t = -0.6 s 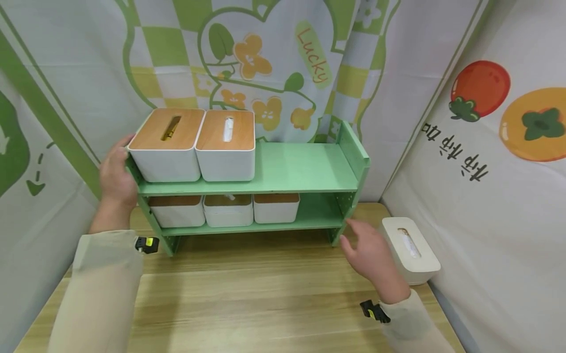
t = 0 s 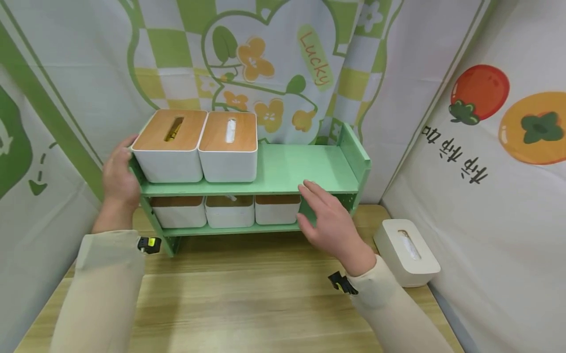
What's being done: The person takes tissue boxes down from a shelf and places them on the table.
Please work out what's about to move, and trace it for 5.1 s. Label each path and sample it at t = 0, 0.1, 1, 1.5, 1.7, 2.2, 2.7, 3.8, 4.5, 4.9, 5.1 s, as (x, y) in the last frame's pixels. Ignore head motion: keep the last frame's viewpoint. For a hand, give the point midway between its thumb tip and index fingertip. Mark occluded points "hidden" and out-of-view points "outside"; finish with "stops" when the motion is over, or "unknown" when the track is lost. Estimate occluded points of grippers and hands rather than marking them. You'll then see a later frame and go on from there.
wood-lidded tissue box with white tissue: (229, 146) (229, 146) (229, 146) (229, 146) (232, 148) (234, 150) (238, 153) (276, 155) (289, 155) (297, 157) (298, 157)
right hand: (291, 200) (285, 197) (241, 179) (241, 167) (246, 165) (244, 165) (238, 168) (273, 168) (276, 168) (282, 168) (283, 168)

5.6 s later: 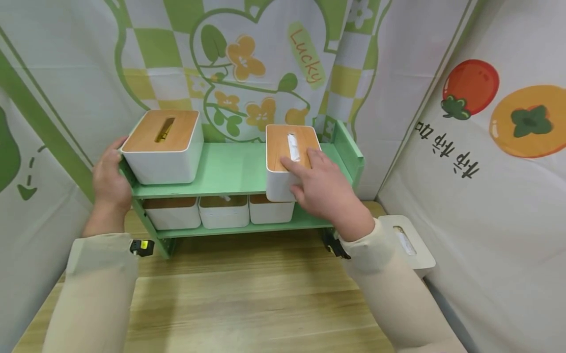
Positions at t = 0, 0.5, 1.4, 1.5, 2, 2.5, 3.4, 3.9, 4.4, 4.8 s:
wood-lidded tissue box with white tissue: (294, 162) (294, 163) (296, 167) (296, 168) (295, 167) (297, 171) (298, 176) (298, 180) (297, 187) (293, 195)
right hand: (279, 173) (279, 175) (317, 161) (317, 165) (310, 169) (314, 167) (308, 174) (308, 178) (310, 183) (307, 192)

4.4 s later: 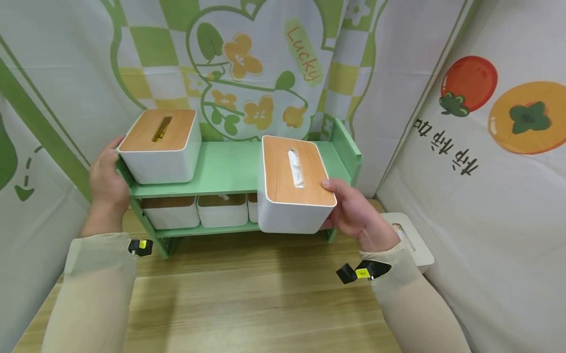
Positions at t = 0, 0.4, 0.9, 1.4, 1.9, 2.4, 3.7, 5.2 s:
wood-lidded tissue box with white tissue: (295, 185) (291, 194) (289, 210) (287, 225) (289, 237) (292, 249) (294, 272) (297, 276)
right hand: (308, 181) (305, 190) (303, 205) (300, 215) (301, 227) (303, 239) (303, 259) (295, 266)

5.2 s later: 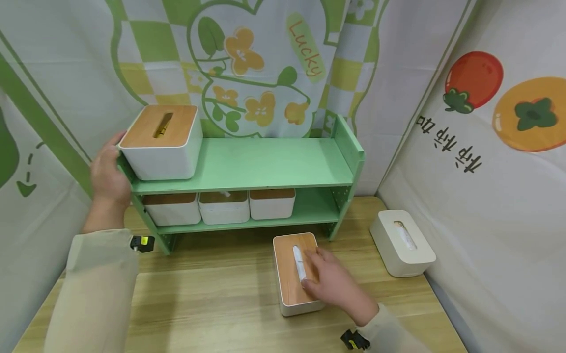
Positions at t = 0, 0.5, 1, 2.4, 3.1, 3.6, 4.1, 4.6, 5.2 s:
wood-lidded tissue box with white tissue: (298, 274) (305, 273) (316, 273) (362, 260) (368, 256) (369, 254) stops
right hand: (296, 263) (288, 285) (292, 287) (341, 268) (348, 263) (348, 261) (349, 258) stops

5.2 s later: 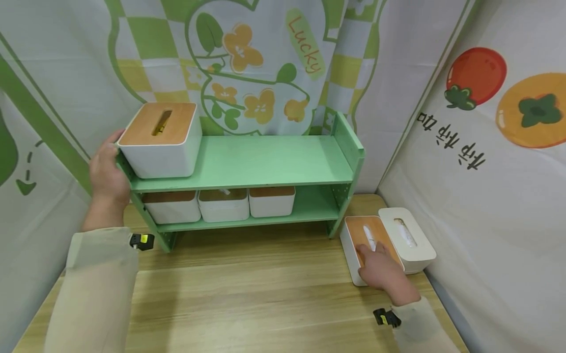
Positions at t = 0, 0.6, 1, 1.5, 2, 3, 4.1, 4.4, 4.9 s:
wood-lidded tissue box with yellow packet inside: (161, 139) (161, 139) (161, 139) (161, 139) (161, 139) (165, 143) (178, 145) (183, 145) (197, 146)
right hand: (350, 255) (336, 247) (284, 230) (227, 198) (191, 174) (168, 155) (167, 158) (175, 162) (178, 159)

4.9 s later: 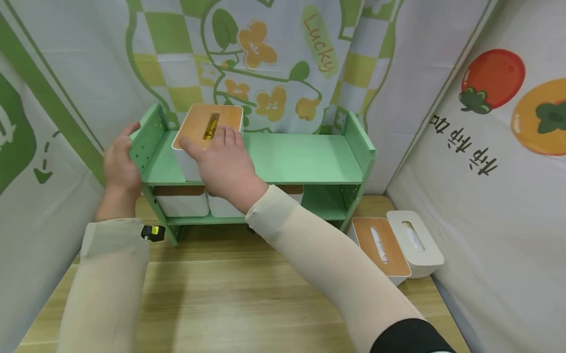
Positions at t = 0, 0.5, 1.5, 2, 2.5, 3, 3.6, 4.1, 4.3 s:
wood-lidded tissue box with yellow packet inside: (209, 142) (221, 142) (257, 142) (272, 143) (280, 142) (282, 143) (287, 150) (288, 153) (288, 155)
right hand: (191, 155) (204, 153) (241, 154) (254, 154) (255, 151) (258, 155) (263, 162) unknown

